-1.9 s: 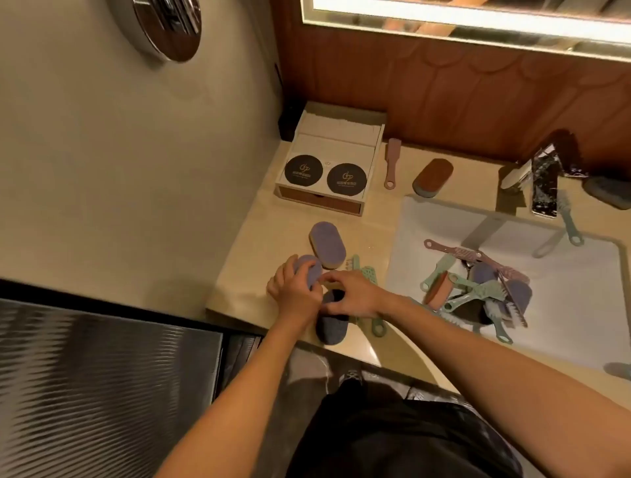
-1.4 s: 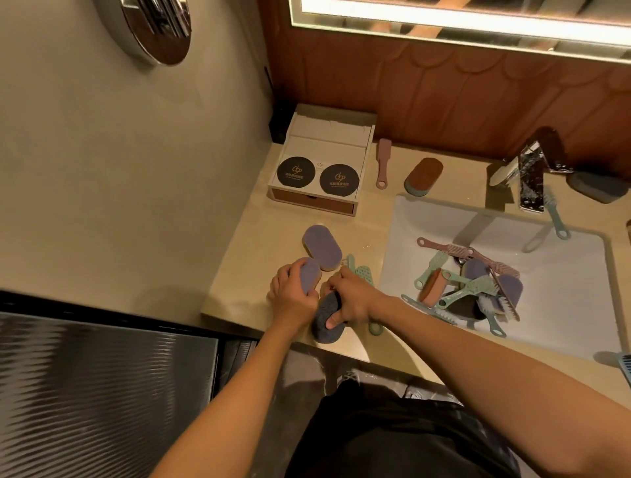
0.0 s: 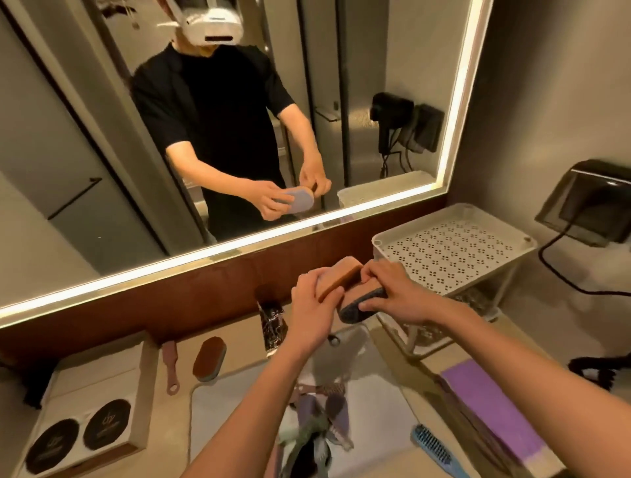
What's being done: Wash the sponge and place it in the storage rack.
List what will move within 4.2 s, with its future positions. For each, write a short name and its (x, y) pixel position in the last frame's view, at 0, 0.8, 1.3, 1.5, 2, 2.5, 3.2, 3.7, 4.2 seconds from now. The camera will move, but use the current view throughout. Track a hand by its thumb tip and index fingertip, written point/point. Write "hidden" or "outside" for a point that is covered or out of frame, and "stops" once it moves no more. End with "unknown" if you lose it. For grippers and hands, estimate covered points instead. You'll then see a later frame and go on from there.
orange sponge with purple pad: (338, 276) (406, 224) (405, 226) (401, 226) stops
orange sponge with dark pad: (361, 301) (423, 241) (422, 241) (415, 241) (410, 241) stops
left hand: (340, 286)/(337, 269) (410, 230)/(404, 218) (395, 238)/(395, 232) (389, 241)/(392, 234) (403, 240)/(390, 229) (399, 250)/(385, 227) (267, 327)/(261, 308) (153, 433)/(147, 415) outside
right hand: (359, 305)/(363, 284) (424, 247)/(426, 228) (425, 239)/(424, 221) (421, 240)/(419, 221) (417, 244)/(416, 215) (415, 238)/(411, 210) (279, 312)/(265, 292) (164, 412)/(149, 397) outside/(91, 466)

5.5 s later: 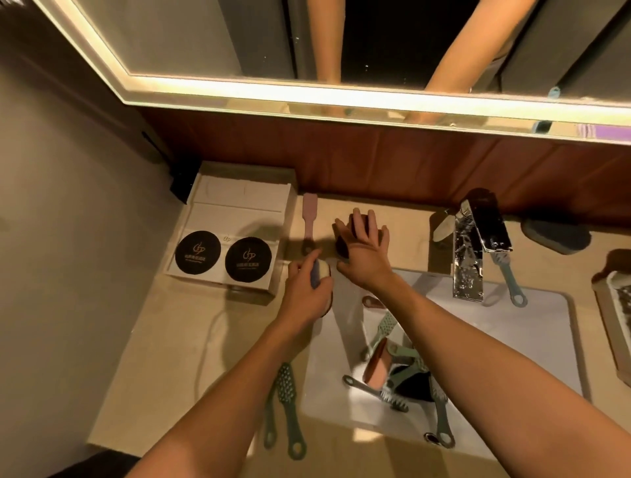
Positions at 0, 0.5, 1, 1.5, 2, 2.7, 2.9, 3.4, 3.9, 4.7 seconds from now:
yellow sponge with purple pad: (321, 281) (320, 288) (367, 325) (451, 364) (603, 344) outside outside outside outside outside
blue sponge with brown pad: (353, 233) (352, 264) (406, 299) (491, 318) outside outside outside outside outside hidden
left hand: (328, 275)/(319, 247) (339, 284)/(327, 272) (381, 285)/(379, 314) (473, 305)/(470, 338) outside outside outside outside outside outside
right hand: (338, 264)/(338, 225) (338, 281)/(358, 258) (393, 288)/(402, 314) (496, 310)/(476, 337) outside outside outside outside outside outside

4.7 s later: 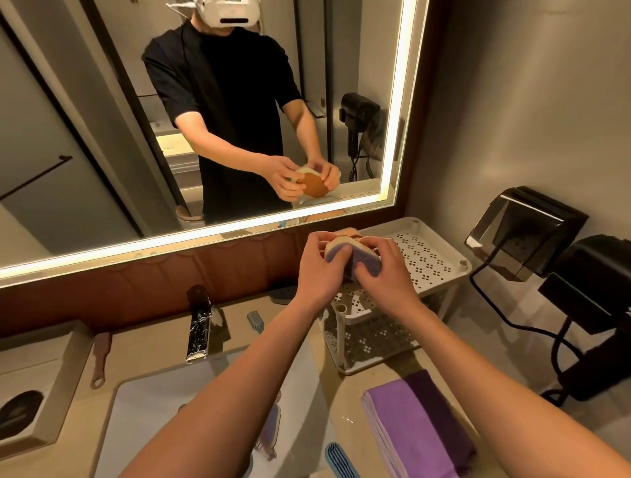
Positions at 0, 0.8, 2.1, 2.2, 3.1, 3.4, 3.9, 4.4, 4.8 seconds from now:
yellow sponge with purple pad: (352, 256) (350, 276) (358, 279) stops
yellow sponge with purple pad: (270, 426) (270, 426) (270, 426) (270, 426) (270, 426) (266, 420) (272, 420) (267, 441) (270, 427)
left hand: (347, 246)/(336, 236) (346, 277)/(336, 269) (257, 322)/(260, 293) (249, 329)/(253, 301) (229, 402)/(240, 391) (231, 410)/(238, 401) (244, 404)/(241, 399) (247, 413)/(237, 417) (228, 400)/(220, 393)
right hand: (356, 263)/(361, 241) (360, 280)/(355, 252) (270, 306)/(262, 280) (263, 317)/(257, 292) (246, 404)/(247, 394) (249, 423)/(245, 425) (257, 408)/(258, 402) (244, 427)/(252, 418) (249, 412)/(266, 398)

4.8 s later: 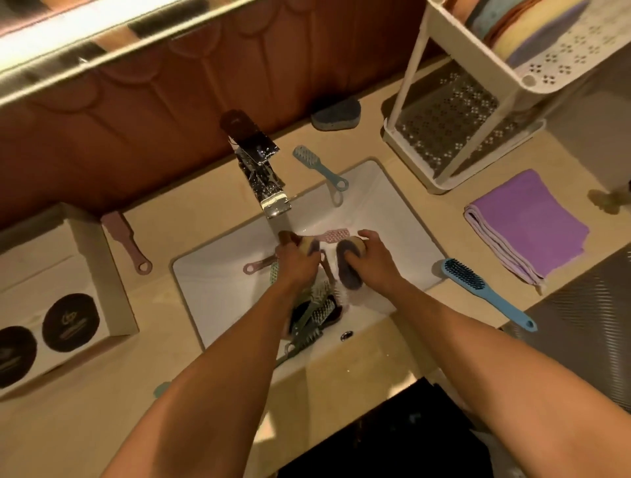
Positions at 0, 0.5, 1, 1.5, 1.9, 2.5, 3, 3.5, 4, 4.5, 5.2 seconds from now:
yellow sponge with purple pad: (309, 249) (332, 234) (350, 193) (371, 170) (380, 133) outside outside outside outside outside outside
yellow sponge with purple pad: (349, 262) (364, 236) (380, 189) (382, 162) (421, 125) (533, 24) (562, 22) (547, 46) (540, 54) (538, 64) (538, 64)
left hand: (317, 247)/(301, 243) (349, 217)/(332, 208) (362, 169)/(361, 182) (372, 147)/(387, 179) (418, 80)/(397, 95) outside outside outside outside outside outside
right hand: (346, 252)/(355, 237) (363, 215)/(360, 206) (394, 166)/(387, 179) (400, 134)/(393, 161) (449, 67)/(430, 69) outside outside (611, 27)/outside outside outside outside

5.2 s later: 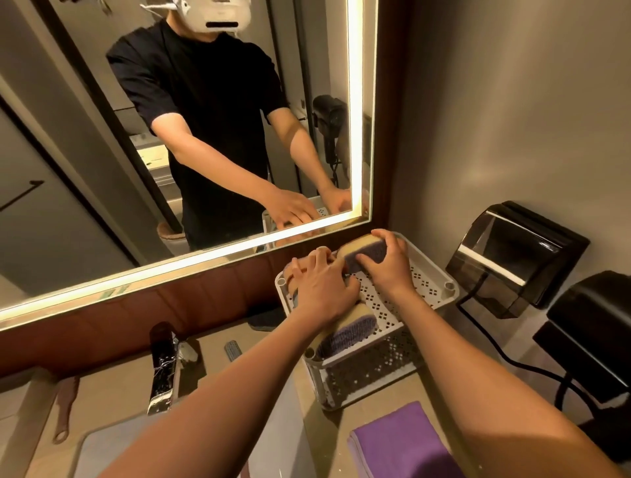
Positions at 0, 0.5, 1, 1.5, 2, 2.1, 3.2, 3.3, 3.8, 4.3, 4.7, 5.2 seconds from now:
left hand: (358, 274)/(350, 263) (360, 283)/(353, 281) (355, 287)/(348, 281) (347, 278)/(343, 276) (293, 282)/(290, 258) (280, 286)/(276, 262) (219, 365)/(220, 336) (218, 371)/(220, 342) (206, 420)/(211, 391) outside/(193, 462) outside outside
right hand: (358, 256)/(372, 231) (351, 270)/(378, 235) (350, 265)/(370, 236) (343, 267)/(372, 231) (321, 267)/(325, 240) (303, 272)/(308, 242) (231, 361)/(234, 335) (232, 367)/(235, 341) (212, 419)/(211, 396) outside/(196, 470) outside outside

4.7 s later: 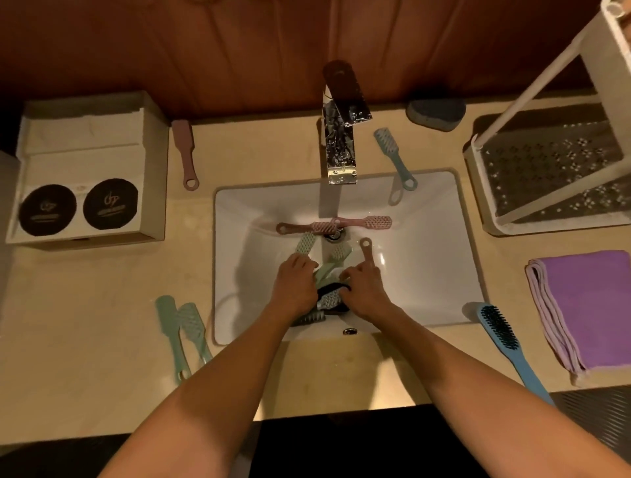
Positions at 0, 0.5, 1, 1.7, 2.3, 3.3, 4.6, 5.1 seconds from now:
orange sponge with purple pad: hidden (298, 280) (306, 267) (338, 248) (386, 231) (573, 53) outside outside
blue sponge with black pad: (333, 299) (327, 298) (334, 295) (378, 266) (407, 230) (565, 126) outside outside
left hand: (309, 282)/(314, 273) (297, 289)/(294, 261) (316, 273)/(303, 260) (348, 233)/(346, 232) (388, 203)/(391, 233) (589, 64)/(575, 17) outside outside
right hand: (342, 290)/(341, 282) (329, 290)/(336, 279) (329, 298)/(337, 283) (371, 251)/(370, 248) (426, 196)/(411, 239) (623, 90)/outside outside outside

